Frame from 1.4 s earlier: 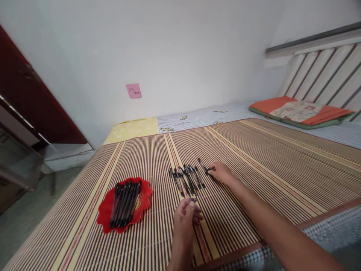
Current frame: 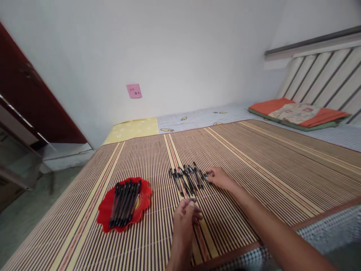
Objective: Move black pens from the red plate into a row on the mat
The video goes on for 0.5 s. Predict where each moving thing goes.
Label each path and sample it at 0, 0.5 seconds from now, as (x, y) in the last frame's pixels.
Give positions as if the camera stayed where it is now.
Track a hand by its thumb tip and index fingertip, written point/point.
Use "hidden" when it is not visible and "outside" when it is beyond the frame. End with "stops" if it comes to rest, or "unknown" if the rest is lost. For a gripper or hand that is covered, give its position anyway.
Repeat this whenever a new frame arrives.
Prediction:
right hand: (207, 177)/(205, 174) (202, 167)/(199, 167)

